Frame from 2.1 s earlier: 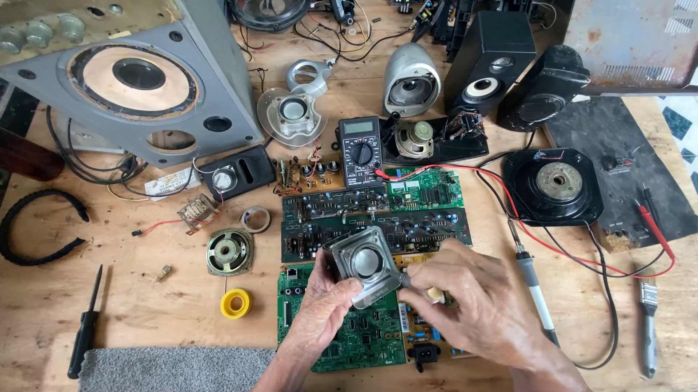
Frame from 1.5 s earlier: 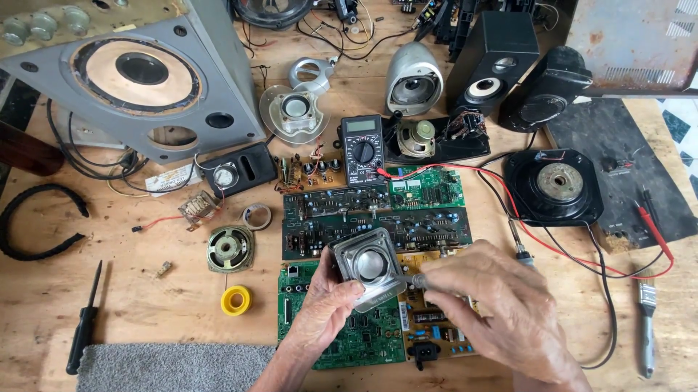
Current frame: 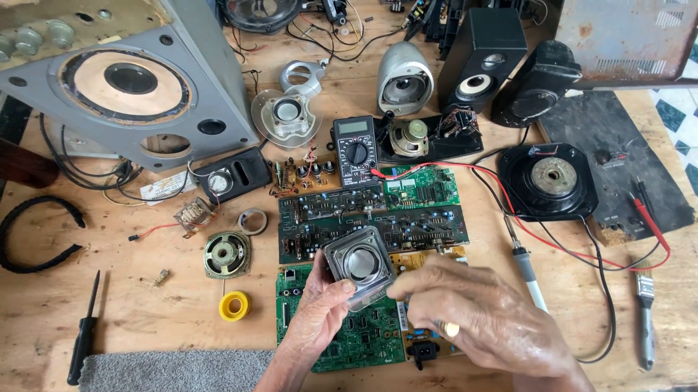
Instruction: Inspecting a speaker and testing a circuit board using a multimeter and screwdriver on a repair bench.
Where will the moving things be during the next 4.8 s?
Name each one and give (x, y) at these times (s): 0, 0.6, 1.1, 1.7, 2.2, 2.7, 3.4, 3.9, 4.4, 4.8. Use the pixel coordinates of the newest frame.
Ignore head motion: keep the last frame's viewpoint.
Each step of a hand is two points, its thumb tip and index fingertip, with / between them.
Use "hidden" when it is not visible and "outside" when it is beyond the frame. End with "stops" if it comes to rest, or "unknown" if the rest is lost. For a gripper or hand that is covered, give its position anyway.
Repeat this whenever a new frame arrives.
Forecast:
small black cube speaker with clear faceplate: (359, 266) (362, 253) (375, 217) (352, 212) (345, 208) (344, 209) (341, 203) stops
clear-handled tester screwdriver with brass cap: (428, 315) (444, 291) (469, 263) (471, 259) (457, 266) (459, 260) (442, 251) (427, 243) (435, 248) (437, 242)
left hand: (354, 286)/(341, 243) (353, 269)/(345, 231) (367, 226)/(361, 191) (351, 226)/(334, 182) (345, 224)/(318, 174) (346, 222)/(321, 177) (344, 217)/(321, 174) (344, 214)/(319, 177) stops
right hand: (433, 316)/(411, 322) (430, 299)/(435, 289) (446, 269)/(487, 255) (450, 270)/(483, 256) (431, 278)/(467, 264) (436, 263)/(473, 259) (434, 268)/(450, 263) (427, 260)/(435, 253) (425, 253)/(439, 247) (428, 245)/(444, 239)

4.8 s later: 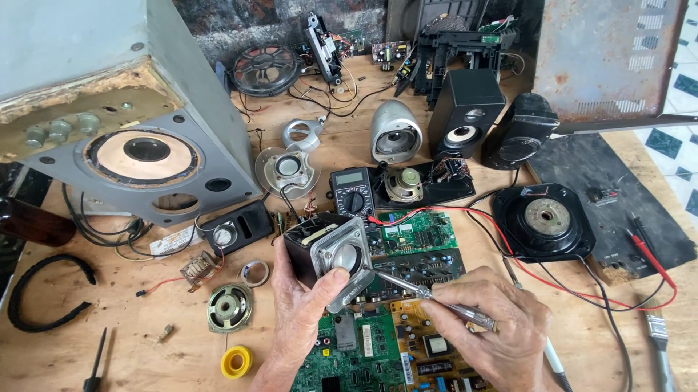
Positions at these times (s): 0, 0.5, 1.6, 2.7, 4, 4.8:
small black cube speaker with clear faceplate: (335, 258) (338, 260) (339, 256) (353, 289) (413, 347) (402, 369)
clear-handled tester screwdriver with brass cap: (430, 296) (438, 295) (439, 291) (473, 283) (464, 284) (439, 306)
left hand: (341, 270)/(317, 238) (344, 271)/(320, 236) (344, 269)/(318, 235) (355, 311)/(326, 244) outside/(425, 296) (407, 379)/(403, 331)
right hand: (422, 300)/(436, 294) (426, 299)/(444, 293) (428, 295)/(450, 293) (453, 286)/(472, 279) (462, 293)/(443, 280) (413, 315)/(401, 313)

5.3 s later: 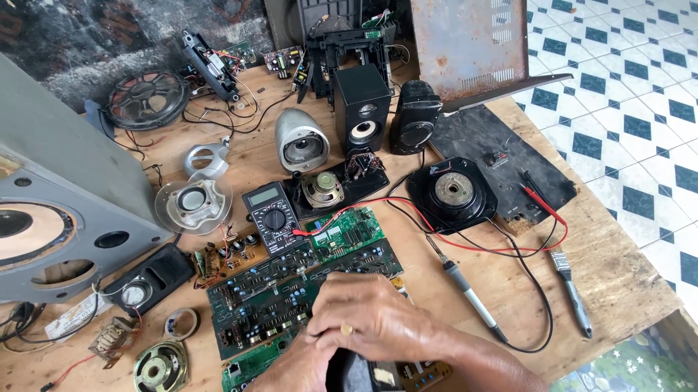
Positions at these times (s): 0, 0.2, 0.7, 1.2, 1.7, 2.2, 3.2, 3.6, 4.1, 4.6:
small black cube speaker with clear faceplate: (346, 363) (343, 357) (330, 337) (324, 323) (325, 323) (329, 318) (325, 321) (328, 300) stops
clear-handled tester screwdriver with brass cap: (345, 328) (342, 313) (347, 292) (364, 281) (364, 276) (369, 270) (369, 270) (377, 257) stops
right hand: (308, 339)/(311, 334) (313, 322)/(315, 327) (324, 330)/(305, 279) (343, 342)/(315, 268) (343, 341)/(320, 263) (347, 335)/(326, 256) (346, 330)/(324, 256) (346, 308)/(333, 236) (349, 304)/(337, 230) (348, 303)/(336, 231)

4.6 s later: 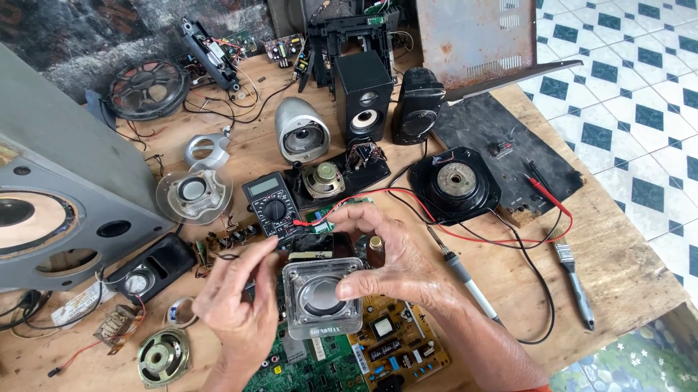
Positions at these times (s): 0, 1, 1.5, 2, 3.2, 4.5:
small black cube speaker with clear faceplate: (322, 286) (321, 293) (326, 315) (334, 279) (321, 267) (230, 133)
clear-handled tester screwdriver with brass cap: (375, 246) (375, 253) (378, 261) (385, 236) (355, 229) (267, 101)
left hand: (270, 251)/(265, 243) (266, 284)/(304, 243) (262, 234)/(275, 209) (277, 277)/(283, 238) (301, 279)/(296, 225) (206, 126)/(183, 105)
right hand: (342, 291)/(332, 219) (340, 312)/(329, 227) (350, 325)/(328, 241) (349, 280)/(341, 209) (328, 261)/(324, 206) (245, 105)/(237, 95)

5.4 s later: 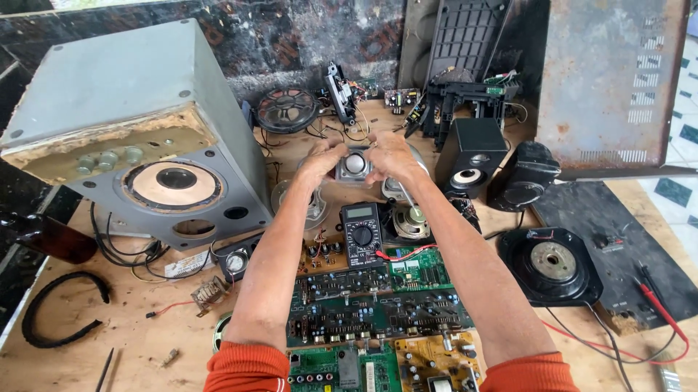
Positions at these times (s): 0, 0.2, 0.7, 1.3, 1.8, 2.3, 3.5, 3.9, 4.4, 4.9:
clear-handled tester screwdriver with brass cap: (406, 194) (413, 188) (417, 183) (416, 190) (428, 191) (434, 193) (538, 336) (525, 336) (521, 361) (533, 357)
left hand: (353, 150)/(350, 148) (355, 150)/(350, 153) (349, 153)/(343, 157) (366, 175)/(351, 148) (360, 193)/(352, 152) (361, 196)/(349, 155) outside/(361, 369) (344, 357)/(334, 337) (339, 366)/(335, 351) (339, 364)/(335, 352)
right hand: (363, 158)/(369, 141) (368, 147)/(365, 136) (372, 145)/(367, 137) (369, 152)/(364, 145) (380, 154)/(374, 146) (393, 149)/(384, 142) (527, 326)/(528, 325) (533, 334)/(521, 326) (506, 341)/(511, 355) (520, 337)/(521, 350)

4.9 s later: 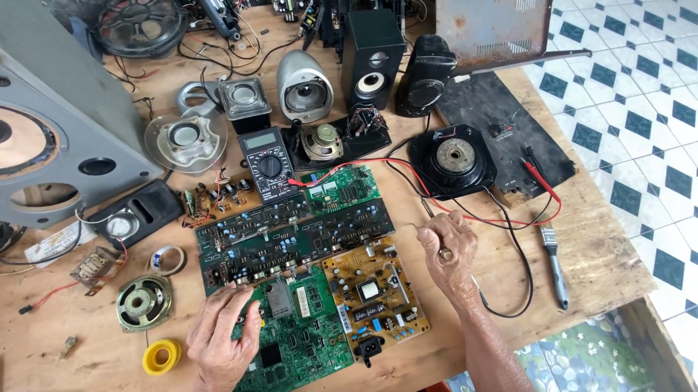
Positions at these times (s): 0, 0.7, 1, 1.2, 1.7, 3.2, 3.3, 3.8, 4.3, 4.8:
clear-handled tester screwdriver with brass cap: (436, 244) (439, 235) (432, 226) (427, 217) (417, 218) (425, 210) (423, 211) (429, 208) (429, 208) (423, 215)
left hand: (255, 301)/(249, 290) (253, 301)/(247, 291) (250, 301)/(218, 284) (252, 307)/(247, 290) (252, 318)/(249, 313) (252, 304)/(249, 306) stops
right hand: (423, 229)/(428, 241) (426, 223)/(428, 231) (413, 223)/(421, 223) (421, 222)/(422, 218) (416, 218)/(419, 213) (439, 220)/(438, 209) (435, 218)/(434, 209) (440, 226)/(444, 209) (441, 228)/(442, 210) (432, 220)/(432, 211)

